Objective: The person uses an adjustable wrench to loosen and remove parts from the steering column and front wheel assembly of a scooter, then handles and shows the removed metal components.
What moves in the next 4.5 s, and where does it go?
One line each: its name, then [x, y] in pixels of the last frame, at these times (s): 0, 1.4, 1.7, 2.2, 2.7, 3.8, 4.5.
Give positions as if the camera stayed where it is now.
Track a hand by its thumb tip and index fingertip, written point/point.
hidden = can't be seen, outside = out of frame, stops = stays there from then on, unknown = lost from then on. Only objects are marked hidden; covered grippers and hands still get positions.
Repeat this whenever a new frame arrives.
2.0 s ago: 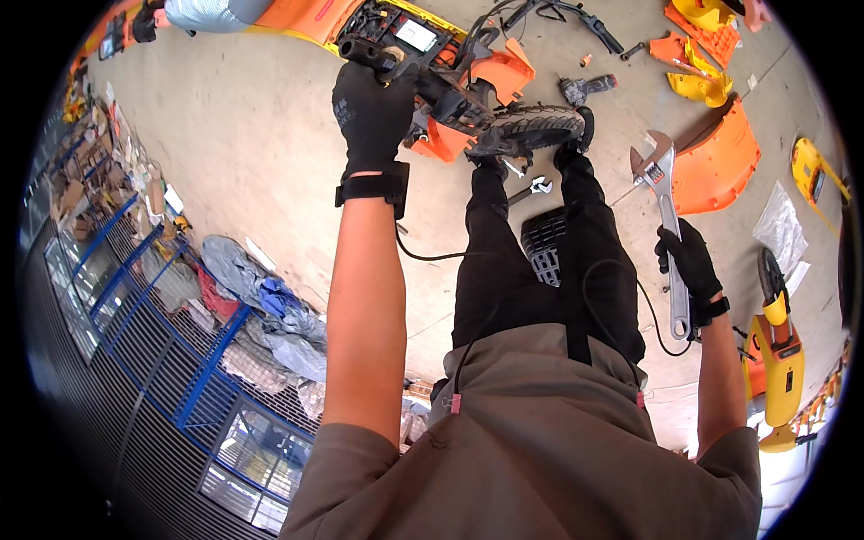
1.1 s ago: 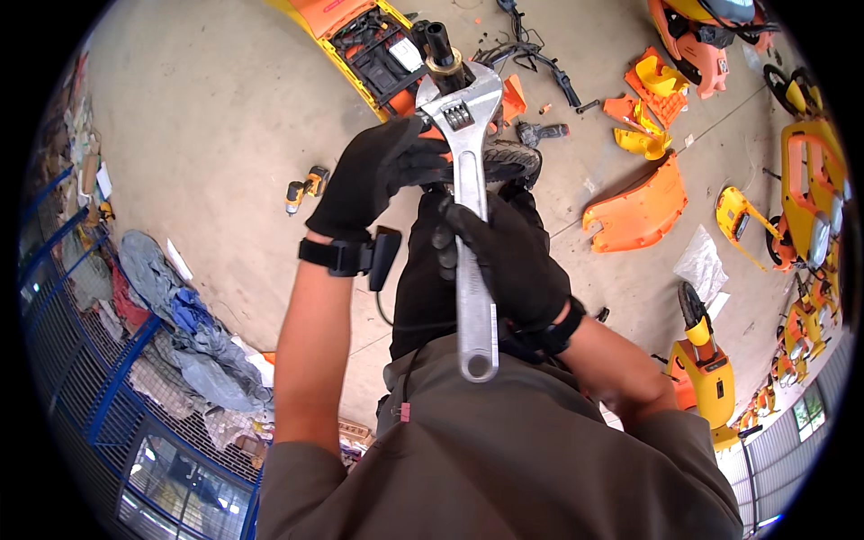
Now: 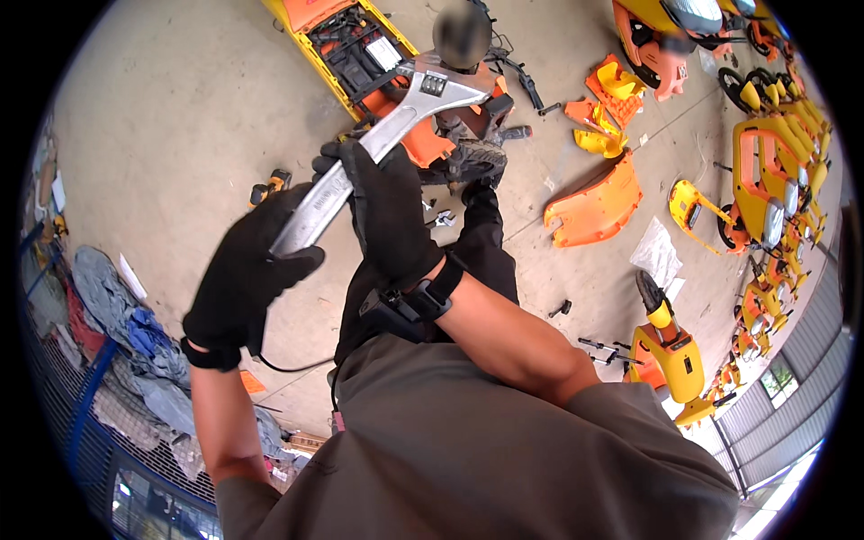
large silver adjustable wrench: [365, 151] [536, 179] [549, 187] [521, 184] [520, 181] [532, 161] [567, 36]
left hand: [311, 251]/[307, 195] [482, 214]/[485, 206] [450, 112]/[464, 114] [493, 84]/[518, 107] [483, 71]/[515, 106] [499, 92]/[509, 96] [545, 102]/[553, 112]
right hand: [355, 145]/[344, 143] [531, 180]/[512, 174] [549, 200]/[530, 197] [519, 190]/[502, 186] [516, 185]/[497, 180] [531, 174]/[509, 165] [587, 36]/[574, 21]

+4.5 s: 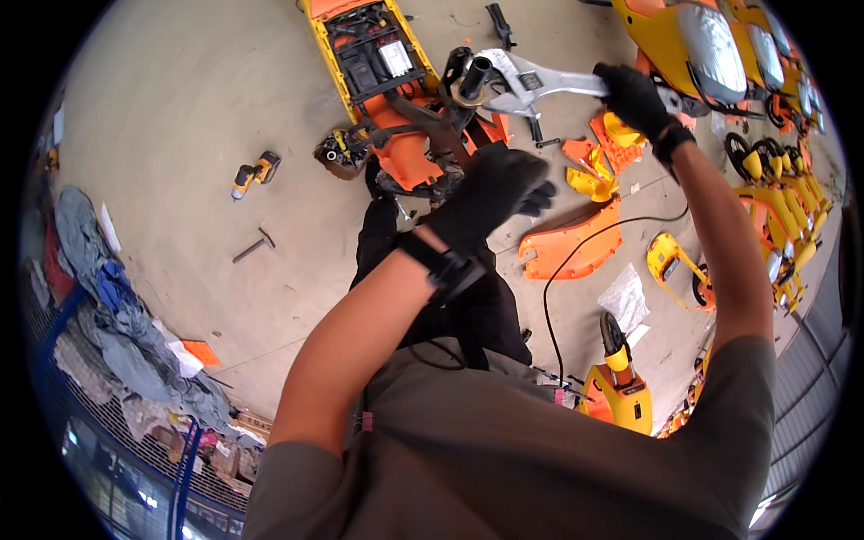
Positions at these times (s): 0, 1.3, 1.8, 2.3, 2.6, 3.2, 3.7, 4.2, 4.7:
large silver adjustable wrench: [583, 85] [473, 233] [441, 236] [434, 230] [468, 226] [582, 164] [599, 244] [554, 362] [549, 343]
brass-colored steering nut: [468, 92] [472, 96] [470, 98] [469, 94] [466, 93] [464, 91] [462, 92] [454, 86] [436, 87]
left hand: [541, 158]/[546, 167] [474, 188]/[481, 181] [455, 176]/[460, 168] [439, 170]/[451, 158] [466, 165]/[465, 166] [569, 152]/[571, 155] [470, 112]/[460, 75] [480, 96]/[449, 84] [463, 99]/[450, 78]
right hand: [603, 90]/[595, 72] [445, 264]/[461, 247] [420, 252]/[426, 237] [422, 230]/[426, 220] [449, 236]/[451, 223] [595, 204]/[593, 180] [598, 283]/[605, 283] [543, 380]/[544, 384] [544, 367]/[548, 365]

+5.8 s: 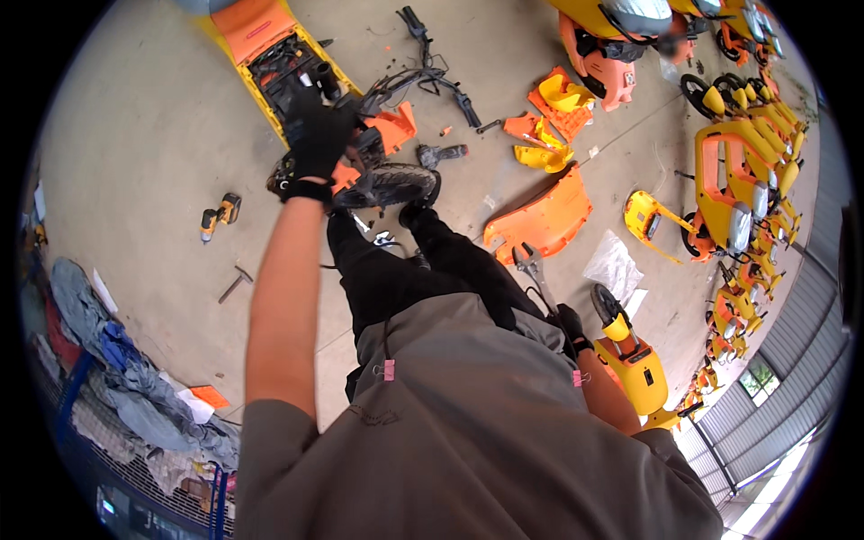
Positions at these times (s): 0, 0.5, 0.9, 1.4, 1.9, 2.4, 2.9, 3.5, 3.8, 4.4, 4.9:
large silver adjustable wrench: [545, 293] [535, 269] [543, 289] [538, 283] [536, 288] [536, 286] [542, 284] [454, 221] [370, 226] [295, 212] [287, 200]
left hand: [352, 96]/[334, 92] [347, 105]/[336, 86] [357, 95]/[329, 90] [352, 98]/[325, 91] [344, 105]/[323, 93] [347, 101]/[331, 92] [352, 94]/[328, 95] [315, 121]/[318, 106] [322, 142]/[333, 120] [304, 122]/[315, 118] [305, 105]/[312, 100]
right hand: [544, 319]/[554, 314] [539, 302]/[545, 303] [547, 317]/[553, 314] [543, 313]/[548, 311] [538, 316]/[546, 315] [539, 316]/[545, 313] [548, 311]/[553, 307] [449, 264]/[452, 250] [359, 259]/[362, 249] [264, 233]/[274, 220] [260, 217]/[269, 207]

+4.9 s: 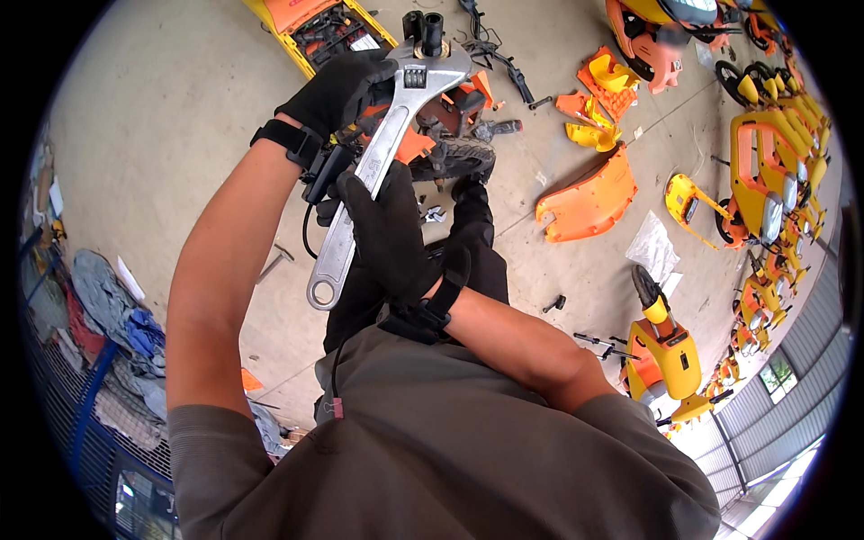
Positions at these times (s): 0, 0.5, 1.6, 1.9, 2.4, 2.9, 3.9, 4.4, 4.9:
large silver adjustable wrench: [374, 165] [436, 171] [625, 205] [604, 306] [588, 295] [594, 279] [598, 268] [592, 272] [588, 281]
brass-colored steering nut: [432, 51] [434, 52] [421, 64] [410, 60] [403, 57] [404, 54] [408, 60] [406, 57] [394, 56]
left hand: [390, 64]/[395, 61] [409, 88]/[412, 78] [440, 70]/[426, 47] [439, 62]/[415, 47] [438, 61]/[412, 51] stops
right hand: [351, 180]/[359, 170] [419, 198]/[421, 182] [633, 237]/[640, 232] [605, 327]/[610, 325] [592, 323]/[597, 320] [599, 308]/[603, 306] [606, 296]/[610, 289] [599, 302]/[603, 297] [594, 309]/[598, 305]

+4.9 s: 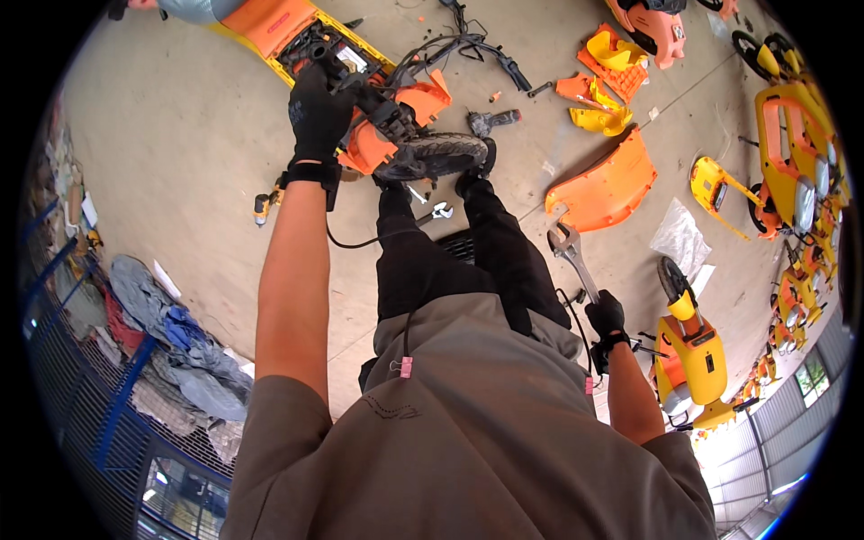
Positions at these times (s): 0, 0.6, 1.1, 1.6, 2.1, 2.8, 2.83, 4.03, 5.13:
large silver adjustable wrench: [586, 277] [588, 263] [589, 268] [590, 235] [589, 259] [581, 258] [579, 257] [575, 270] [572, 272]
right hand: [591, 306]/[597, 302] [593, 296]/[600, 291] [596, 297]/[603, 291] [596, 266]/[602, 261] [596, 289]/[603, 283] [588, 285]/[594, 279] [588, 286]/[592, 279] [579, 296]/[584, 290] [576, 298]/[581, 292]

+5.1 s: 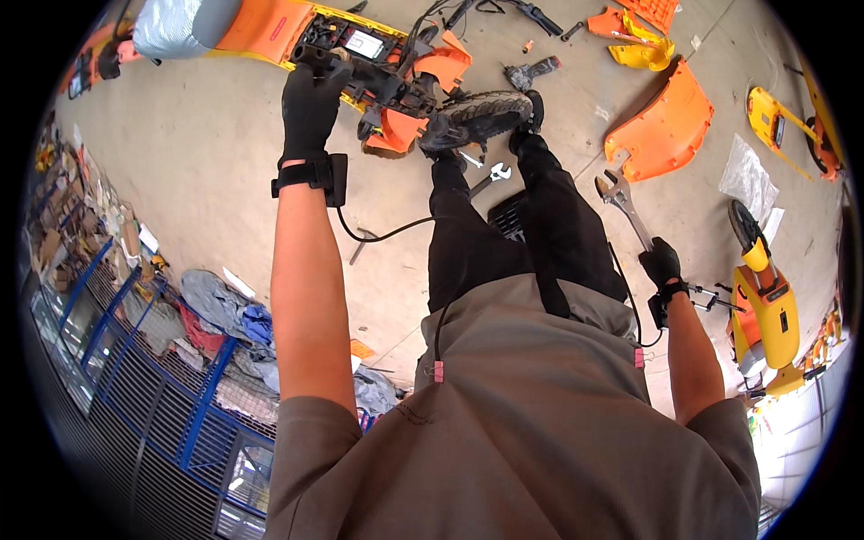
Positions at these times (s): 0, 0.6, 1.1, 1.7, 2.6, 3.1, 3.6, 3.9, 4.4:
large silver adjustable wrench: [639, 225] [633, 225] [627, 226] [624, 226] [628, 215] stops
left hand: [351, 68]/[335, 67] [363, 67]/[330, 76] [345, 72]/[323, 87] [345, 71]/[330, 76] [348, 83]/[335, 75] [344, 81]/[333, 76] [346, 77]/[334, 74] [343, 78]/[333, 67] [353, 68]/[333, 76]

